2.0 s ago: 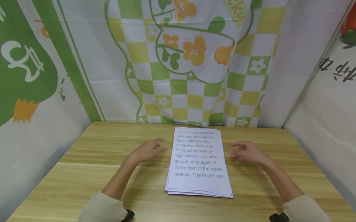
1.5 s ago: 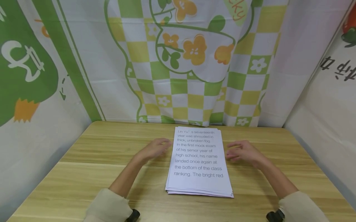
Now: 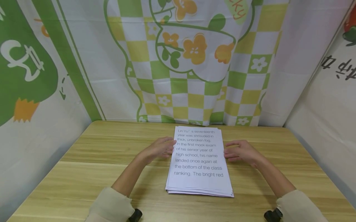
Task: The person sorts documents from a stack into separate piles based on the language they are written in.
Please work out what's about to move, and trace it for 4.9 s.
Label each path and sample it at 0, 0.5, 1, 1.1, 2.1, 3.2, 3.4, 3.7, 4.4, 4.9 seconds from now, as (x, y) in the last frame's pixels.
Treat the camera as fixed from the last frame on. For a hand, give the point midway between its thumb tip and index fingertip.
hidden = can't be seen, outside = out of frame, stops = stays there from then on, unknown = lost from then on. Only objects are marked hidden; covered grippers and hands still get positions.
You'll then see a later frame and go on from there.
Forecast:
white sheet with English text: (199, 157) (199, 156) (200, 155) (200, 155) (200, 155) (186, 148) (181, 148) (174, 147) (156, 149) (146, 151)
left hand: (170, 140) (170, 140) (169, 139) (169, 139) (172, 138) (158, 133) (154, 132) (147, 131) (131, 132) (121, 134)
right hand: (219, 148) (219, 144) (217, 144) (217, 144) (214, 140) (206, 136) (201, 135) (195, 136) (177, 139) (168, 143)

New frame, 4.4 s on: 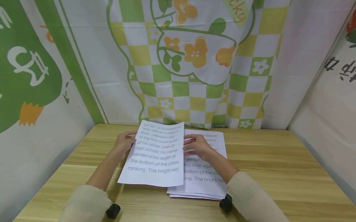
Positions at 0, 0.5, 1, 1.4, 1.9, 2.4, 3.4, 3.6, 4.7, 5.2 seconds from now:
white sheet with English text: (157, 152) (148, 154) (140, 156) stops
left hand: (133, 136) (123, 137) (116, 138) (117, 140) (116, 142) (117, 141) (162, 140) (166, 141) (172, 144) (172, 144)
right hand: (179, 142) (170, 146) (162, 147) (160, 146) (162, 145) (162, 145) (195, 144) (200, 143) (218, 145) (219, 145)

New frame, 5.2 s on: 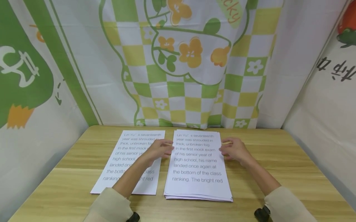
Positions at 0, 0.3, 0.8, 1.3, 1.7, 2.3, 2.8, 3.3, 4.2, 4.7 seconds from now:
white sheet with English text: (196, 162) (197, 161) (196, 160) (196, 160) (196, 161) (196, 160) (194, 158) (185, 154) (162, 152) (151, 154)
left hand: (168, 145) (168, 144) (169, 142) (168, 144) (168, 145) (168, 145) (165, 142) (155, 140) (135, 140) (124, 141)
right hand: (215, 145) (215, 145) (213, 145) (213, 147) (213, 147) (213, 145) (211, 141) (203, 138) (184, 137) (173, 141)

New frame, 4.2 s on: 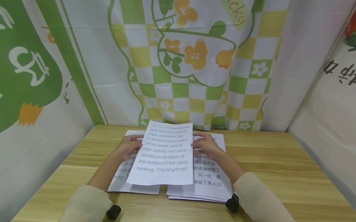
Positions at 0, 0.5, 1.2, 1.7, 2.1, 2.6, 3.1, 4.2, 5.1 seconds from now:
white sheet with English text: (166, 152) (155, 154) (140, 157) (138, 159) stops
left hand: (139, 140) (128, 140) (115, 143) (113, 144) (114, 146) (114, 146) (129, 139) (160, 144) (168, 146)
right hand: (187, 138) (176, 141) (162, 151) (160, 153) (160, 153) (160, 153) (172, 148) (219, 142) (221, 144)

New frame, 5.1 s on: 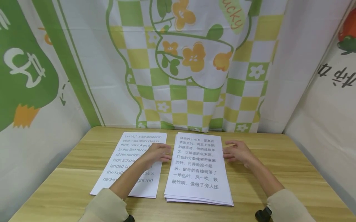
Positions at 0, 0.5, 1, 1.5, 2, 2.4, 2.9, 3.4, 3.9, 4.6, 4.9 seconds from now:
white sheet with Chinese text: (198, 165) (198, 165) (198, 164) (198, 164) (199, 164) (199, 163) (200, 163) (204, 161) (213, 160) (231, 161) (240, 163)
left hand: (166, 148) (167, 148) (168, 147) (169, 147) (169, 149) (170, 149) (172, 149) (174, 147) (182, 147) (198, 149) (207, 151)
right hand: (219, 146) (219, 145) (219, 144) (215, 147) (215, 148) (215, 149) (216, 147) (220, 145) (228, 145) (246, 145) (251, 146)

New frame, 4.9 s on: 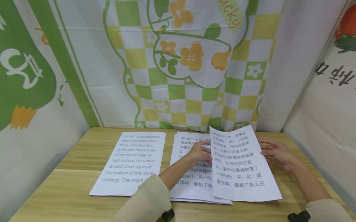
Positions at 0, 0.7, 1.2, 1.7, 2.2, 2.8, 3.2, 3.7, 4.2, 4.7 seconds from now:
white sheet with Chinese text: (239, 162) (253, 162) (257, 164) stops
left hand: (206, 150) (221, 154) (227, 156) (229, 156) (229, 157) (231, 157) (226, 156) (206, 148) (188, 145) (175, 145)
right hand: (249, 145) (263, 146) (271, 149) (270, 152) (271, 152) (271, 152) (257, 146) (231, 143) (221, 145) (218, 145)

